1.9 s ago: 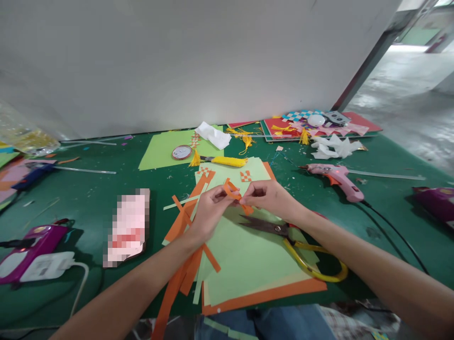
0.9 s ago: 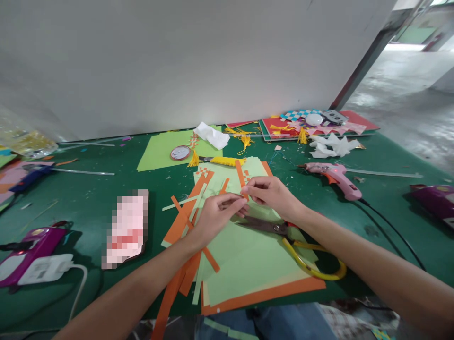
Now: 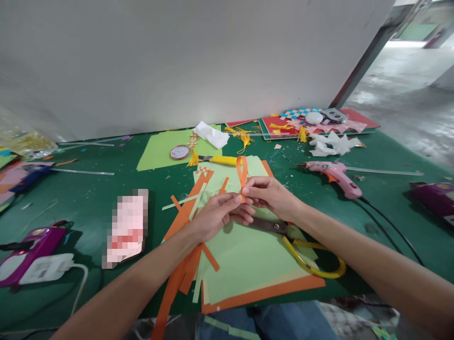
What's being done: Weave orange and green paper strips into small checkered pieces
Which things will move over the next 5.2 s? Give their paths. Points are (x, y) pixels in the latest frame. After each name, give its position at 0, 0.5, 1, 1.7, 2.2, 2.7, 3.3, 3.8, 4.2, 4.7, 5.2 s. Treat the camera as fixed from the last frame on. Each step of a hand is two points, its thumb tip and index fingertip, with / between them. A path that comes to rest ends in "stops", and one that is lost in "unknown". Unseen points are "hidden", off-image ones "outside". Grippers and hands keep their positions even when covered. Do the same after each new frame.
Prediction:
folded orange paper strip: (243, 174) (247, 175) (249, 176) (251, 177) (251, 178) stops
left hand: (243, 197)/(251, 204) (244, 197)/(249, 207) (245, 199)/(249, 211) (243, 198)/(249, 214) (243, 197)/(248, 213) (250, 206)/(253, 214) (246, 202)/(250, 214) (247, 203)/(250, 214) (249, 205)/(250, 216) stops
right hand: (243, 192)/(247, 196) (241, 198)/(247, 199) (242, 199)/(250, 200) (241, 201)/(248, 205) (241, 199)/(246, 202) (240, 198)/(248, 203) (241, 196)/(250, 202) (241, 196)/(251, 203) (241, 196)/(251, 201) (241, 195)/(253, 201) (240, 202)/(247, 208)

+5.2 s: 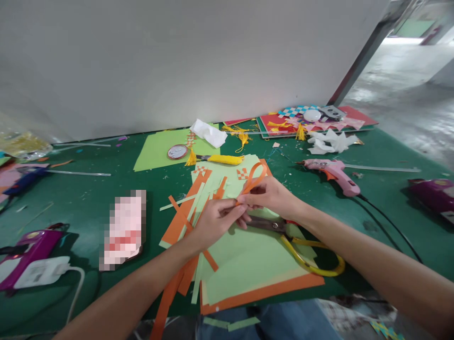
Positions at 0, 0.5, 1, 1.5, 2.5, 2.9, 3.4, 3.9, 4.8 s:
folded orange paper strip: (251, 179) (250, 180) (250, 181) (252, 181) (251, 181) (251, 182) (252, 182) (253, 187) (255, 200)
left hand: (247, 206)/(251, 214) (249, 208)/(252, 214) (249, 207)/(251, 214) (248, 208)/(252, 213) (250, 211)/(252, 211) (251, 209)/(253, 211) (249, 207)/(253, 212) (246, 203)/(246, 215) (233, 199)/(232, 210)
right hand: (237, 201)/(245, 207) (237, 201)/(245, 206) (236, 201)/(247, 207) (237, 202)/(249, 207) (238, 200)/(250, 206) (239, 201)/(248, 207) (237, 202)/(246, 209) (238, 198)/(244, 200) (242, 184)/(240, 193)

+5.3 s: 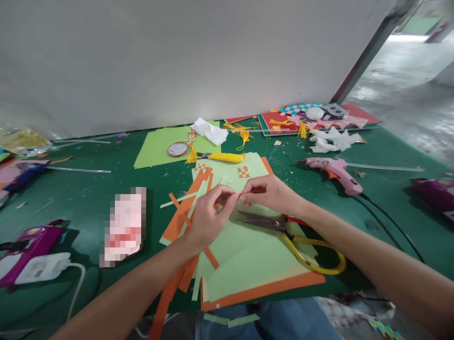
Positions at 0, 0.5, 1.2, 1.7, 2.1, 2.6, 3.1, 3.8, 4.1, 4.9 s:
folded orange paper strip: (240, 195) (237, 192) (256, 203) (258, 207) (258, 208) (251, 213) (250, 216) (249, 227) (246, 226) (237, 217)
left hand: (237, 196)/(235, 200) (237, 195)/(237, 194) (239, 196)/(243, 190) (241, 198)/(246, 196) (243, 200)/(247, 199) (240, 194)/(242, 196) (241, 197)/(243, 200) (248, 208)/(246, 212) (247, 206)/(248, 212) (243, 199)/(243, 212)
right hand: (239, 201)/(243, 203) (241, 194)/(240, 197) (242, 196)/(247, 205) (242, 202)/(246, 208) (243, 202)/(248, 209) (244, 189)/(235, 182) (243, 194)/(231, 191) (243, 201)/(241, 204) (243, 201)/(242, 205) (244, 191)/(242, 195)

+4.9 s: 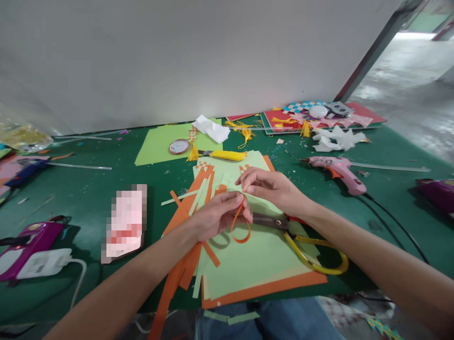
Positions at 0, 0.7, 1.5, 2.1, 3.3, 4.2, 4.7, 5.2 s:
folded orange paper strip: (239, 215) (241, 210) (249, 196) (251, 196) (254, 194) (240, 217) (239, 213) (239, 217)
left hand: (245, 197)/(245, 210) (247, 200)/(245, 216) (248, 203)/(244, 216) (250, 209)/(244, 225) (255, 216)/(249, 226) (249, 197)/(258, 203) (247, 197)/(255, 203) (247, 198)/(256, 208)
right hand: (247, 189)/(245, 193) (251, 178)/(250, 183) (260, 165)/(257, 170) (260, 163)/(259, 167) (262, 161)/(261, 165) (246, 188)/(248, 191) (246, 183)/(244, 189) (245, 194)/(246, 198)

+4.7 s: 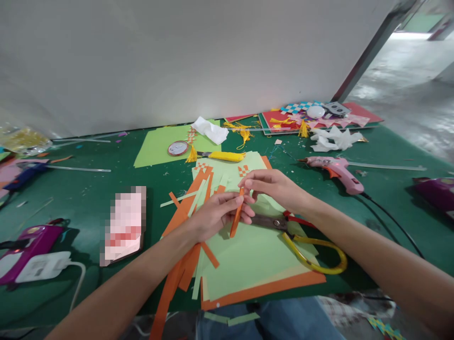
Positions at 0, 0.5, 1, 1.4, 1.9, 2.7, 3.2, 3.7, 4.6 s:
folded orange paper strip: (238, 213) (238, 217) (240, 218) (247, 199) (254, 189) (250, 191) (253, 187) (253, 188) (237, 175)
left hand: (245, 198)/(254, 203) (245, 198)/(254, 208) (251, 203)/(251, 225) (252, 205)/(255, 220) (251, 205)/(255, 223) (252, 206)/(254, 225) (252, 207)/(257, 226) (252, 207)/(260, 223) (221, 178)/(228, 200)
right hand: (244, 184)/(242, 190) (243, 195)/(245, 198) (245, 192)/(252, 196) (251, 179)/(257, 183) (261, 167)/(265, 171) (255, 173)/(261, 176) (263, 163)/(269, 168) (263, 163)/(268, 167) (257, 167)/(262, 172)

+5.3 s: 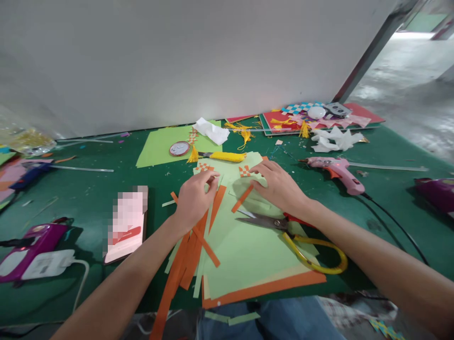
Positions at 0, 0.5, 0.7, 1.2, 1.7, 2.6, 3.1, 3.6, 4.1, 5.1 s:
long orange paper strip: (201, 238) (201, 238) (199, 236) (210, 233) (247, 188) (250, 178) (253, 175) (249, 175) (241, 173) (241, 169)
left hand: (217, 181)/(220, 177) (221, 186)/(224, 183) (221, 187)/(224, 183) (228, 188)/(231, 191) (240, 196)/(239, 207) (242, 196)/(240, 210) (238, 193)/(241, 200) (237, 193)/(239, 189) (240, 192)/(239, 198) (239, 190)/(236, 199)
right hand: (253, 181)/(249, 176) (228, 277)/(210, 261) (227, 272)/(216, 269) (229, 246)/(215, 249) (248, 176)/(242, 166) (259, 163)/(263, 173) (275, 148)/(270, 156) (278, 144)/(266, 153) (254, 173)/(249, 165) (242, 193)/(250, 196)

